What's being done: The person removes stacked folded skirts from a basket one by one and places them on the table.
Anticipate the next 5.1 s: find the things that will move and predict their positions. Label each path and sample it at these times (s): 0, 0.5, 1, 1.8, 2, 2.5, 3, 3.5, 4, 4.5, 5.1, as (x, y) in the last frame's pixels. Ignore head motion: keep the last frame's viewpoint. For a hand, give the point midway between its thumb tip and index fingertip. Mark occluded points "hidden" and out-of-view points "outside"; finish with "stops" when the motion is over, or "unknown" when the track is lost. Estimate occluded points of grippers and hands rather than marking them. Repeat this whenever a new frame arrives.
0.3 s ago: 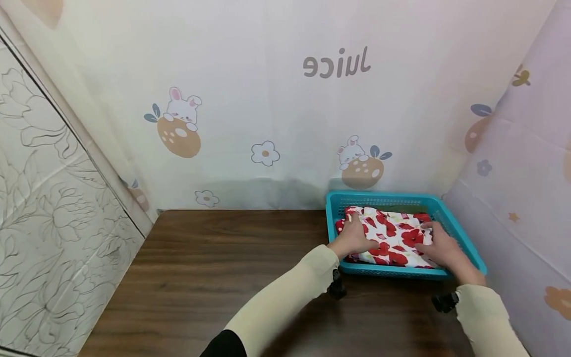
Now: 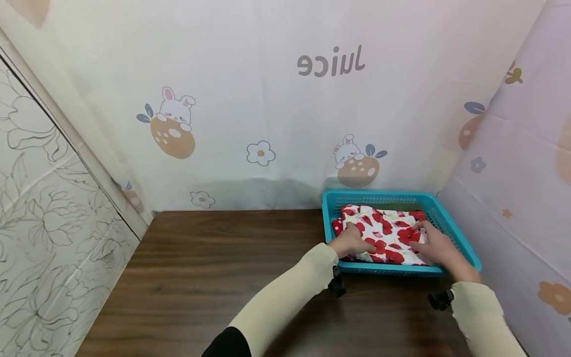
white skirt with red flowers: (385, 235) (385, 236) (384, 238) (391, 227) (387, 220) (363, 214) (322, 208) (286, 205) (259, 209) (230, 219) (217, 233)
left hand: (374, 237) (378, 244) (380, 245) (382, 221) (378, 215) (350, 214) (310, 207) (273, 205) (247, 209) (221, 219) (204, 232)
right hand: (423, 239) (416, 245) (420, 247) (423, 228) (422, 220) (397, 212) (357, 202) (319, 200) (290, 204) (260, 218) (245, 233)

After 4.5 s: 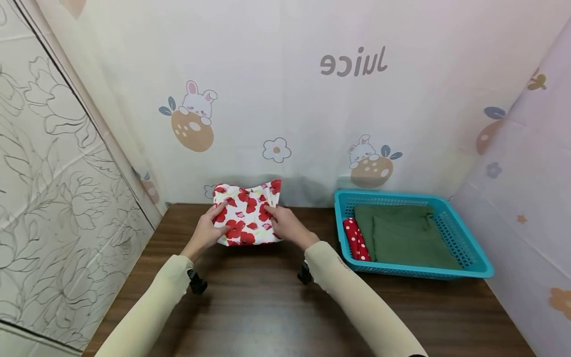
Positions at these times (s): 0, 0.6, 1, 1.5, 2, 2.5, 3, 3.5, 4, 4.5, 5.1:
white skirt with red flowers: (246, 213) (232, 227) (231, 230) (230, 230) (222, 227) stops
left hand: (236, 213) (218, 225) (215, 229) (209, 240) (197, 240) (195, 236) (253, 216) (309, 206) (369, 208) (397, 219) (398, 236)
right hand: (274, 213) (259, 228) (258, 231) (265, 244) (254, 242) (252, 242) (282, 231) (331, 210) (390, 208) (428, 220) (437, 237)

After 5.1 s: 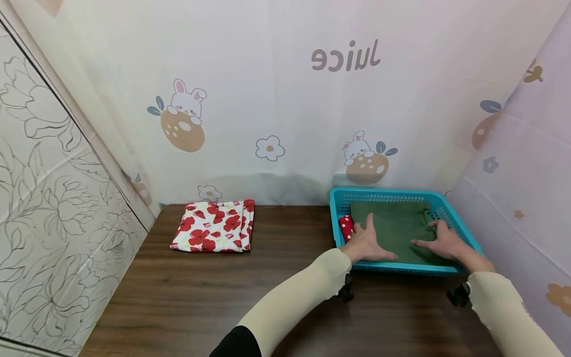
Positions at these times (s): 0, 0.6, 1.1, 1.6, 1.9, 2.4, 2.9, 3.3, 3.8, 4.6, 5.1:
dark green skirt: (398, 232) (397, 233) (391, 234) (393, 236) (393, 234) (395, 230) (383, 219) (358, 219) (316, 217) (283, 215) (283, 224)
left hand: (395, 233) (399, 240) (393, 238) (391, 242) (392, 237) (388, 226) (371, 213) (346, 215) (304, 215) (271, 209) (275, 219)
right hand: (435, 233) (425, 244) (415, 243) (414, 244) (415, 240) (416, 230) (409, 213) (386, 213) (342, 208) (306, 204) (308, 213)

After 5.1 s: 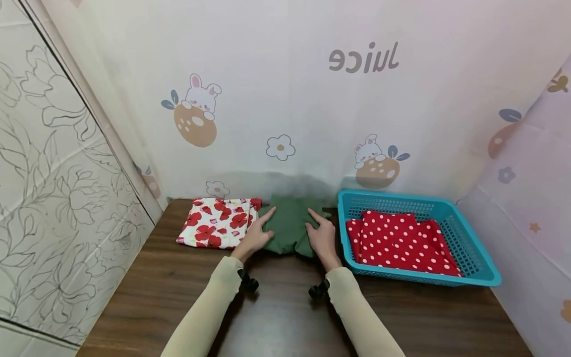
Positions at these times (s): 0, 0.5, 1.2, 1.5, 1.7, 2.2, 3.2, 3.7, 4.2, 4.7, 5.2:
dark green skirt: (292, 224) (295, 235) (302, 235) stops
left hand: (283, 219) (285, 233) (284, 235) (284, 235) (284, 229) (319, 234) (389, 238) (405, 234) (403, 228) (390, 239) (388, 242)
right hand: (316, 214) (324, 230) (324, 230) (316, 234) (312, 237) (325, 251) (400, 223) (421, 216) (440, 224) (444, 244) (434, 255)

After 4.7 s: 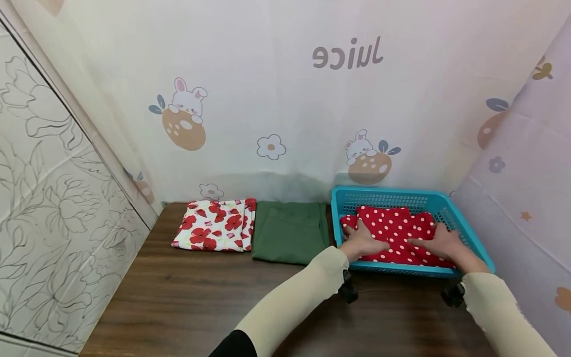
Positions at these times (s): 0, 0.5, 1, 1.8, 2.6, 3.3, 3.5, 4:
red polka-dot skirt: (395, 237) (395, 237) (396, 239) (397, 240) (404, 230) (345, 239) (319, 251) (283, 287)
left hand: (383, 234) (381, 237) (389, 239) (384, 238) (387, 222) (319, 240) (294, 253) (261, 290)
right hand: (438, 237) (428, 248) (427, 246) (427, 243) (437, 237) (382, 236) (357, 245) (318, 278)

